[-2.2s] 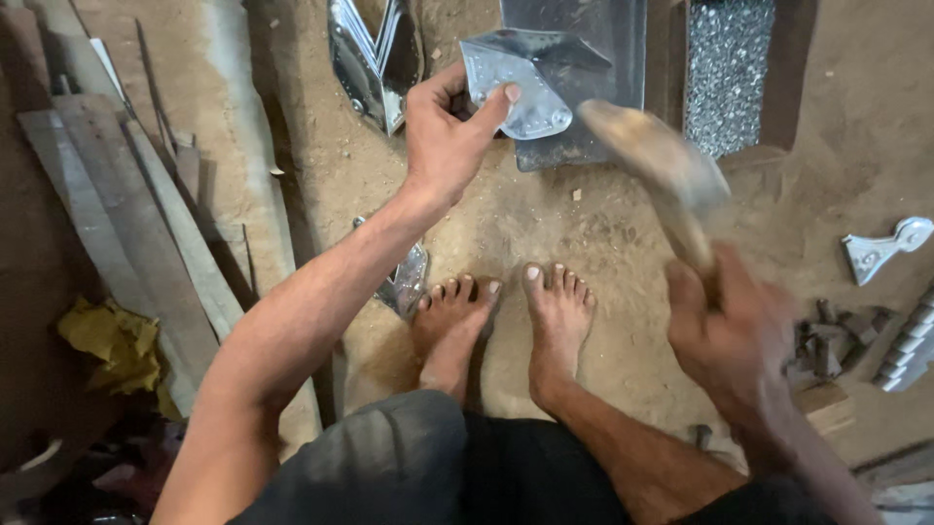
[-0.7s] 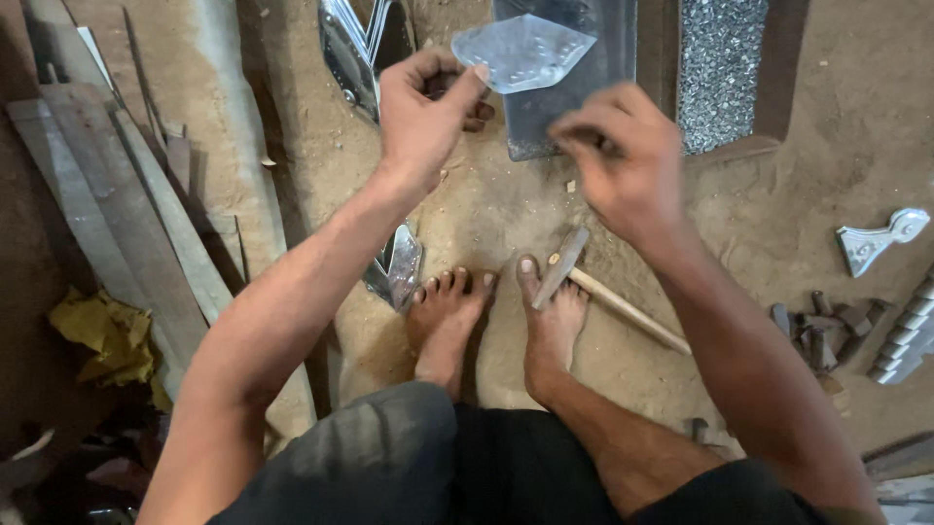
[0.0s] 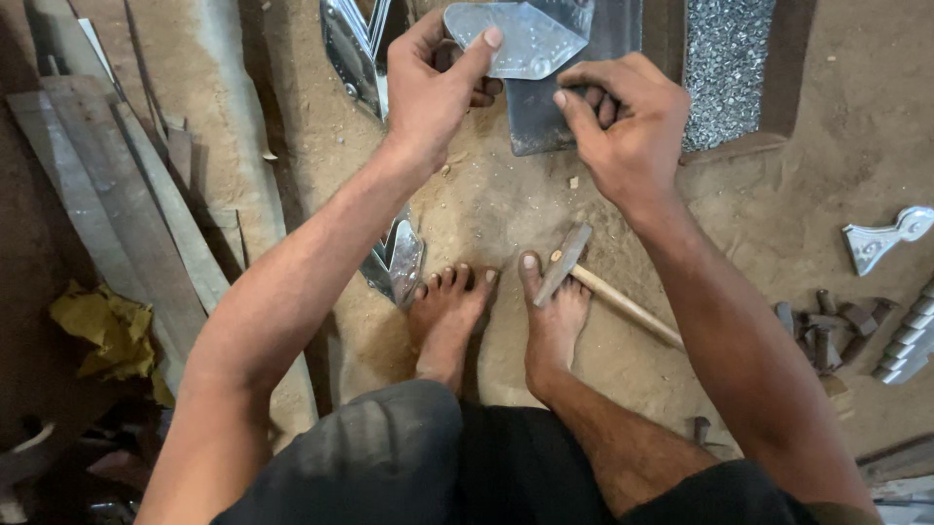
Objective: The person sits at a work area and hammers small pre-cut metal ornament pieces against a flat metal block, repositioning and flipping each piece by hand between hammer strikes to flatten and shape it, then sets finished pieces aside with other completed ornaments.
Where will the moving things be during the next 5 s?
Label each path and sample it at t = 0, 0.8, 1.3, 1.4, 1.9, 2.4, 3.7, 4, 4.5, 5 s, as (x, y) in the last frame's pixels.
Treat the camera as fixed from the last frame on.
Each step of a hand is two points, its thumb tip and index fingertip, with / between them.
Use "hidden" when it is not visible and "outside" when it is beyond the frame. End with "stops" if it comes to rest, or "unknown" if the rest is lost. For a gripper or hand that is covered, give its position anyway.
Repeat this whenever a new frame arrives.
wooden-handled hammer: (591, 281) (591, 284) (666, 172) (626, 137) (724, 216) (708, 231) (586, 283) stops
folded metal ornament: (521, 36) (534, 68) (532, 66) (528, 63) (530, 69) (530, 64) (402, 248) (410, 235) (398, 206) (398, 206)
left hand: (495, 34)/(494, 30) (511, 76)/(508, 73) (512, 75)/(503, 76) (512, 76)/(502, 78) (513, 79)/(502, 76) (512, 75)/(500, 75) (400, 215)/(366, 177) (422, 241)/(393, 223) (413, 19)/outside outside
right hand: (566, 101)/(571, 73) (602, 315)/(620, 304) (654, 230)/(670, 234) (645, 225)/(669, 236) (664, 246)/(671, 262) (653, 261)/(669, 258) (629, 248)/(625, 240) (621, 242)/(617, 231) (619, 214)/(618, 202) (594, 156)/(596, 143)

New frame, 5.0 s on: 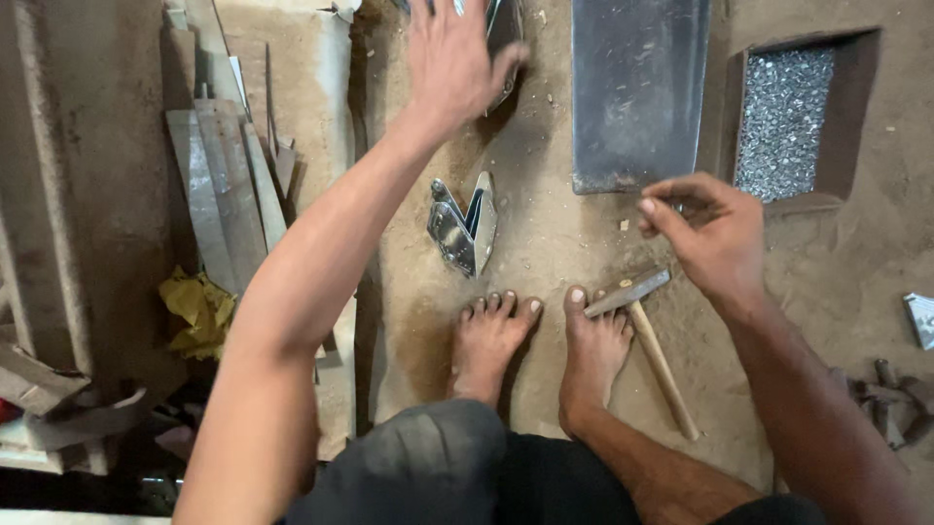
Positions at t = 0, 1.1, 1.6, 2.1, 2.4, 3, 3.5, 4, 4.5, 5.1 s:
wooden-handled hammer: (642, 321) (642, 321) (642, 321) (642, 321) (642, 321) (643, 313) (639, 312) (690, 211) (699, 235) (789, 288)
folded metal ornament: hidden (483, 67) (493, 70) (487, 95) (487, 97) (576, 40) (623, 95) (628, 105) stops
left hand: (528, 59)/outside (471, 143)/(451, 47) (479, 111)/(476, 56) (475, 137)/(496, 42) (468, 101)/(471, 76) (559, 59)/(567, 9) (590, 115)/(591, 86) (586, 130)/(604, 86) (584, 126)/(605, 84) (591, 113)/(609, 81)
right hand: (648, 205)/(651, 193) (612, 153)/(617, 128) (614, 143)/(621, 111) (612, 134)/(620, 101) (607, 139)/(616, 106) (631, 297)/(656, 277) (657, 362)/(670, 352) (690, 273)/(698, 280) (687, 279)/(700, 289) (709, 332)/(701, 320)

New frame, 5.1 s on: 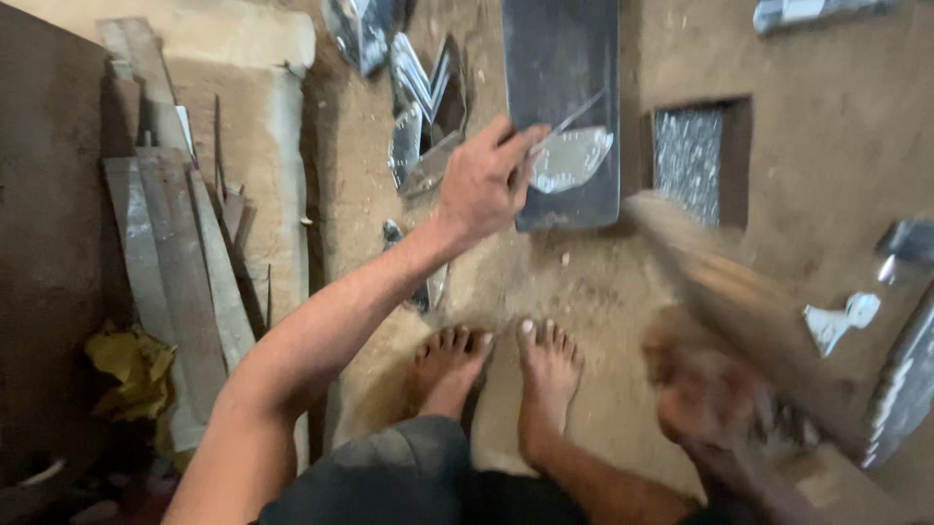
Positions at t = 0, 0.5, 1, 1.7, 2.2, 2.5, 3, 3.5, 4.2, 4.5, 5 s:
wooden-handled hammer: (715, 314) (588, 345) (591, 342) (590, 341) (637, 267) (662, 281) (601, 232) (803, 389) (602, 313) stops
folded metal ornament: (566, 152) (562, 154) (523, 162) (525, 158) (532, 159) (532, 159) (531, 158) (531, 156) (549, 132) (545, 135) (530, 153)
left hand: (533, 158)/(547, 130) (536, 155)/(530, 111) (499, 164)/(491, 177) (508, 163)/(507, 161) (515, 162)/(505, 164) (515, 161)/(507, 165) (513, 162)/(508, 159) (513, 159)/(504, 163) (505, 136)/(498, 102) (516, 162)/(508, 172) (506, 162)/(505, 167)
right hand: (652, 358)/(644, 346) (613, 368)/(613, 371) (612, 298)/(618, 291) (592, 385)/(610, 371) (640, 331)/(651, 323) (644, 319)/(654, 315) (629, 318)/(641, 331) (668, 353)/(659, 344) (663, 309)/(664, 300) (597, 254)/(603, 244) (604, 324)/(622, 311)

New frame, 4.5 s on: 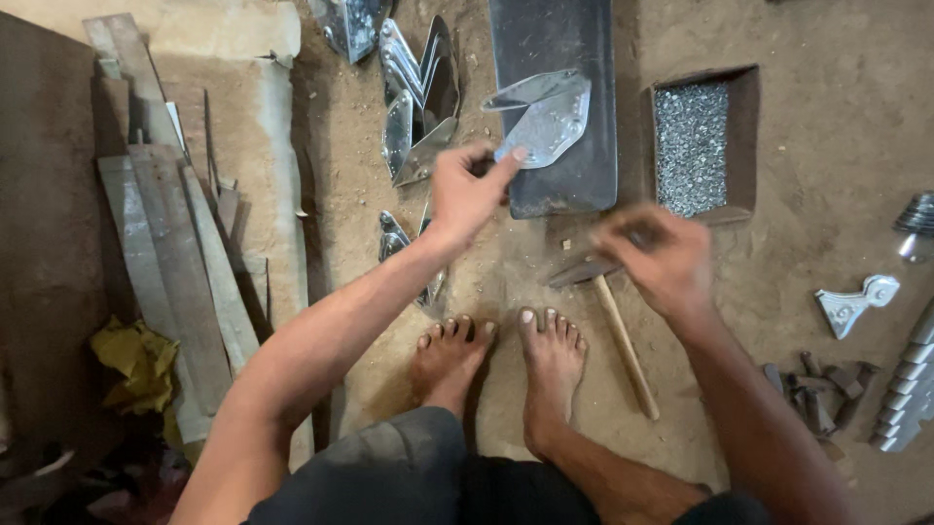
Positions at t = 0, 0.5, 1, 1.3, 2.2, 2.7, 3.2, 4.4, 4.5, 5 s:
wooden-handled hammer: (609, 302) (610, 299) (645, 279) (608, 219) (769, 348) (607, 307) stops
folded metal ornament: (544, 120) (529, 139) (538, 160) (534, 157) (537, 158) (478, 146) (433, 287) stops
folded metal ornament: (413, 144) (413, 144) (413, 144) (413, 144) (413, 144) (413, 144) (413, 144) (535, 69) (548, 69) (609, 64)
left hand: (517, 149)/(509, 160) (506, 149)/(506, 154) (513, 169)/(494, 183) (511, 165)/(502, 175) (512, 167)/(502, 172) (506, 170)/(485, 165) (435, 224)/(424, 182) (491, 92)/(515, 42) (508, 89)/(520, 39) (604, 106)/(538, 28)
right hand: (602, 241)/(608, 231) (612, 311)/(631, 298) (649, 350)/(658, 343) (641, 304)/(648, 308) (645, 324)/(646, 316) (678, 301)/(675, 291) (635, 285)/(632, 277) (601, 336)/(621, 323) stops

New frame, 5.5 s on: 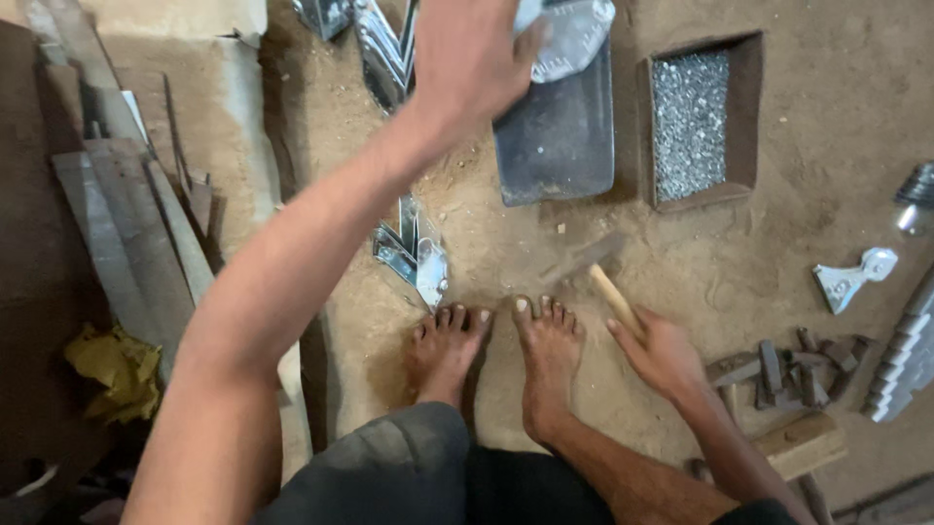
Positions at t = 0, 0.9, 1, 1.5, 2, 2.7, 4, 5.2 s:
wooden-handled hammer: (601, 281) (594, 190) (620, 203) (675, 236) (606, 203) (607, 245) (597, 289) (673, 250)
folded metal ornament: (590, 54) (564, 107) (564, 108) (566, 110) (567, 108) (563, 115) (504, 118) (508, 121)
right hand: (611, 325)/(629, 321) (622, 267)/(626, 274) (624, 270)/(626, 272) (648, 291)/(651, 292) (620, 270)/(618, 298) (609, 281)/(620, 284) (599, 312)/(618, 291) (642, 280)/(656, 259)

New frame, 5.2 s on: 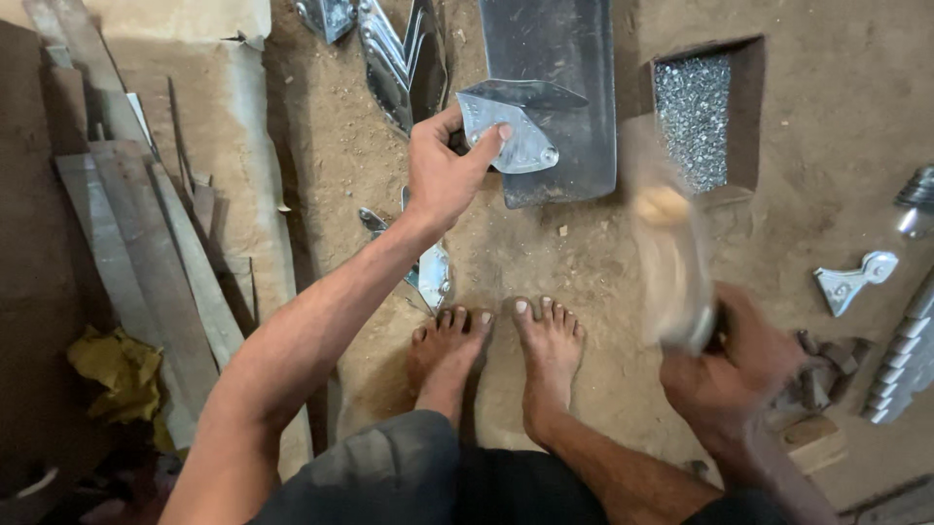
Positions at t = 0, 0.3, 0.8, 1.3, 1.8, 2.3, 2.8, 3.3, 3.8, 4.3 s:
wooden-handled hammer: (674, 255) (815, 338) (608, 276) (608, 276) (606, 275) (643, 234) (617, 196) (762, 309) (603, 283) (603, 283)
folded metal ornament: (511, 127) (512, 127) (540, 102) (508, 103) (521, 130) (523, 133) (521, 131) (519, 119) (480, 159) (419, 277)
left hand: (503, 129)/(506, 124) (502, 130)/(504, 124) (493, 108)/(478, 43) (477, 116)/(472, 121) (499, 139)/(493, 151) (501, 139)/(480, 149) (500, 140)/(487, 151) (497, 128)/(482, 141) (468, 159)/(444, 163) (422, 159)/(373, 69)
right hand: (643, 285)/(657, 264) (671, 318)/(665, 294) (646, 279)/(649, 270) (548, 181)/(554, 170) (607, 312)/(625, 304) (636, 287)/(647, 289) (634, 272)/(654, 279) (637, 268)/(654, 271) (661, 284)/(657, 274) (618, 258)/(616, 247)

